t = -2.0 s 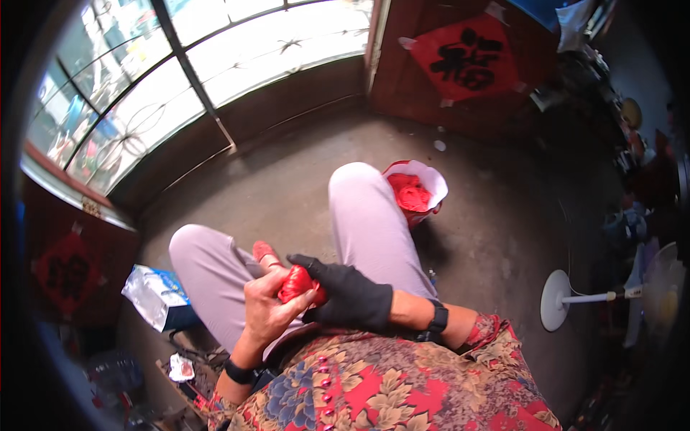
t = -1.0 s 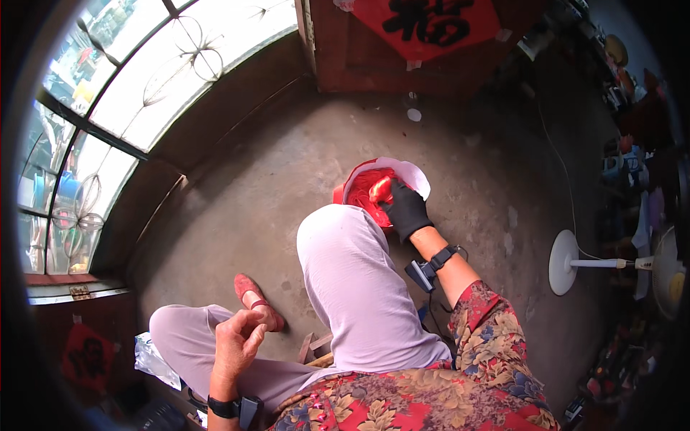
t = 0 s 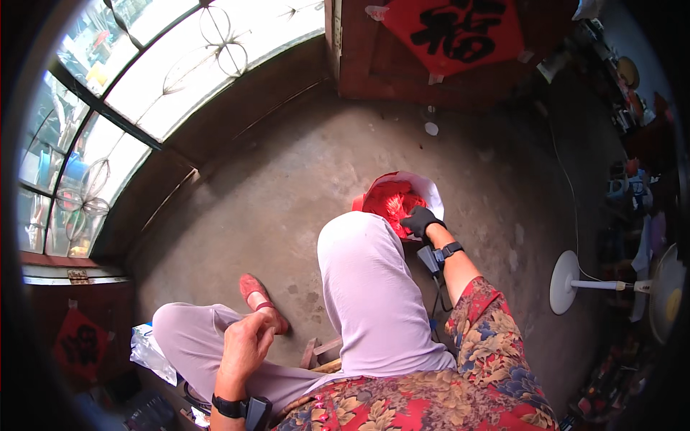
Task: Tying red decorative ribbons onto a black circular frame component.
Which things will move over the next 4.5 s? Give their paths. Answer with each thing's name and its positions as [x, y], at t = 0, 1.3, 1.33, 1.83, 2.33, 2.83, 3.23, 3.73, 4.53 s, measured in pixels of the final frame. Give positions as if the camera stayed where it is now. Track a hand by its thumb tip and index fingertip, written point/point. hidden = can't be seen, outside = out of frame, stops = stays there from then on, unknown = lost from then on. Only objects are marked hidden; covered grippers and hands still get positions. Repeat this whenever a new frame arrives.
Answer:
red ribbon bundle: [399, 210] [262, 386] [261, 383] [287, 352] [308, 392] [314, 387] [296, 409] [322, 359] [322, 354]
left hand: [271, 330]/[269, 321] [258, 393]/[279, 371] [260, 391]/[276, 370] [265, 396]/[279, 391] [182, 417]/outside [202, 425]/outside [271, 424]/[280, 423] [190, 399]/[187, 402] outside
right hand: [402, 222]/[410, 216] [242, 383]/[236, 363] [238, 375]/[235, 359] [288, 295]/[270, 303] [317, 320]/[307, 320] [395, 238]/[385, 230] [287, 411]/[277, 401] [302, 344]/[301, 341] [303, 338]/[304, 336]

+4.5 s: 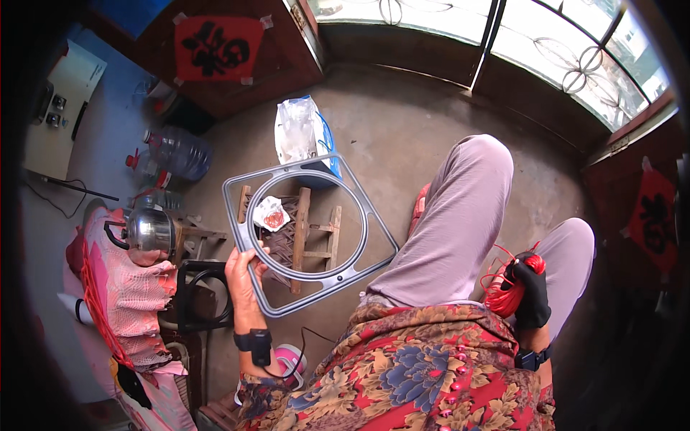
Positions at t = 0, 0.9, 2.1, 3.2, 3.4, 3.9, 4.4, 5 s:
red ribbon bundle: [510, 287] [513, 288] [523, 297] [499, 295] [497, 295] [499, 293] [551, 299] [519, 227]
black square frame with circular ring: [308, 227] [313, 176] [449, 219] [455, 222] [452, 220] [447, 220] [409, 209] [456, 219]
left hand: [251, 249]/[254, 240] [230, 239]/[233, 220] [435, 302]/[436, 286] [487, 280]/[491, 276] [488, 273]/[486, 275] [485, 268]/[482, 276] [396, 194]/[405, 199] [484, 283]/[479, 278]
right hand: [518, 264]/[516, 263] [522, 266]/[521, 266] [532, 271]/[529, 265] [486, 291]/[485, 282] [485, 292]/[483, 282] [485, 288]/[484, 279] [581, 278]/[572, 268] [524, 217]/[534, 207]

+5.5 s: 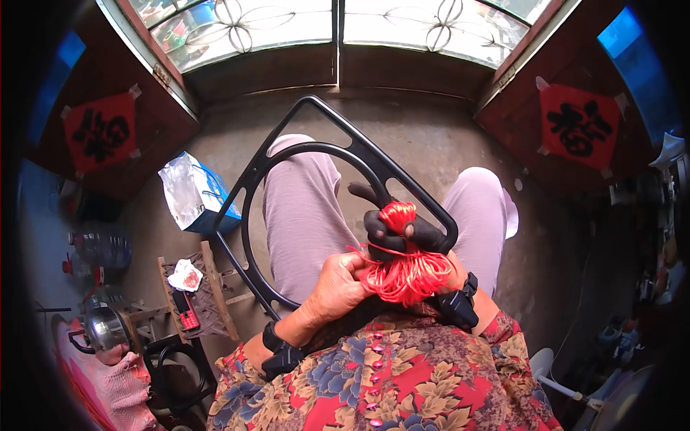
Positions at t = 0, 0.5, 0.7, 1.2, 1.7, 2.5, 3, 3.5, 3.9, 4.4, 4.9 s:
red ribbon bundle: [404, 262] [525, 239] [554, 256] [390, 243] [390, 246] [386, 232] [419, 262] [383, 240] [382, 242] [397, 261] [417, 268]
black square frame with circular ring: [323, 224] [291, 231] [288, 233] [300, 227] [297, 227] [297, 226] [294, 227] stops
left hand: [389, 283]/[393, 266] [355, 255]/[349, 259] [350, 254]/[345, 251] [365, 257]/[357, 242] [363, 259]/[355, 250] [363, 255]/[345, 253] [359, 255]/[344, 253] [360, 254]/[346, 249] [358, 255]/[351, 250] [354, 254]/[345, 246] [359, 262]/[363, 261]
right hand: [404, 224]/[374, 218] [527, 240]/[530, 225] [565, 243]/[562, 233] [371, 238]/[362, 224] [370, 237]/[369, 231] [369, 232]/[369, 227] [397, 265]/[398, 262] [367, 232]/[364, 228] [365, 239]/[362, 234] [381, 254]/[379, 249] [425, 230]/[423, 238]

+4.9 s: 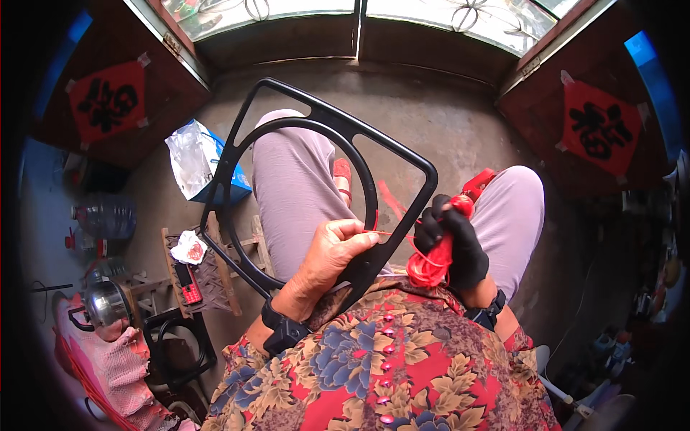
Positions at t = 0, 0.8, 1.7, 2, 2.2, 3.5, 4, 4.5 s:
red ribbon bundle: [437, 250] [441, 230] [410, 223] [397, 200] [471, 178] [417, 232] [418, 237] [411, 212]
black square frame with circular ring: [308, 204] [306, 201] [324, 198] [315, 198] [307, 194] [324, 194] stops
left hand: [375, 240]/[379, 239] [368, 231]/[369, 235] [392, 244]/[398, 227] [378, 230]/[382, 229] [366, 215]/[369, 219] [390, 229]/[389, 219] stops
right hand: [447, 211]/[444, 218] [450, 192]/[435, 197] [408, 189]/[369, 180] [430, 165]/[407, 163] [492, 164]/[484, 159] [403, 220]/[397, 212] [404, 227]/[397, 218] [404, 195]/[397, 193]

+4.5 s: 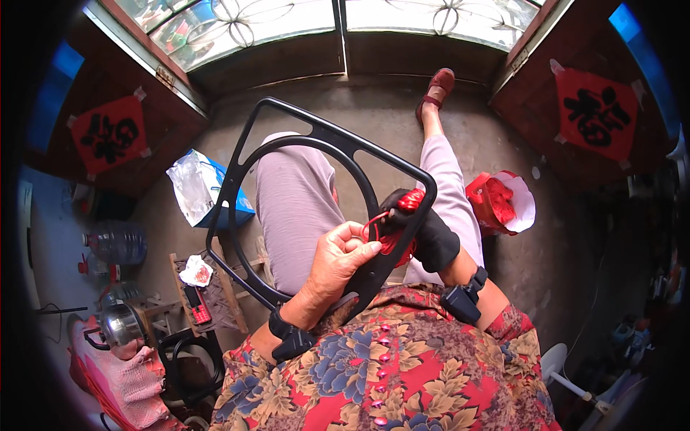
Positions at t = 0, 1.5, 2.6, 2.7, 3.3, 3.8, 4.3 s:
red ribbon bundle: [401, 228] [393, 240] [479, 234] [464, 232] [399, 234] [420, 245] [355, 220]
left hand: [377, 244]/[374, 237] [374, 248]/[383, 235] [364, 237]/[364, 231] [365, 236]/[364, 231] [366, 237]/[361, 236] [363, 236]/[361, 238] [382, 248]/[388, 240]
right hand: [391, 213]/[386, 211] [393, 174]/[347, 185] [488, 221]/[477, 211] [465, 222]/[456, 209] [381, 234]/[376, 229] [408, 231]/[405, 232] [388, 178]/[355, 183]

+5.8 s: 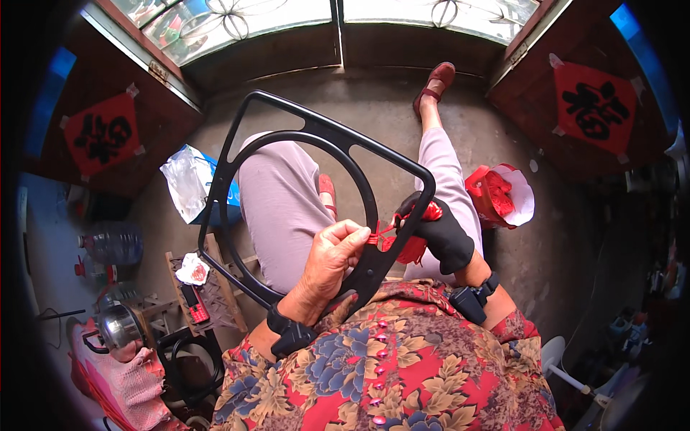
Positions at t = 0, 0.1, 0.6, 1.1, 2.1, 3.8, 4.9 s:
red ribbon bundle: [415, 234] [418, 234] [430, 233] [397, 226] [414, 229] [414, 241] [472, 218]
black square frame with circular ring: [305, 213] [305, 214] [309, 213] [321, 208] [321, 209] [309, 213] [311, 212]
left hand: [364, 228]/[365, 237] [367, 229]/[367, 238] [371, 237]/[375, 239] [386, 244]/[390, 240] [390, 245]/[394, 247] [369, 228]/[372, 239] [370, 228]/[377, 234]
right hand: [402, 226]/[401, 215] [406, 226]/[406, 214] [421, 204]/[419, 208] [400, 175]/[359, 191] [422, 198]/[389, 197] [394, 235]/[394, 220] [483, 190]/[472, 191]

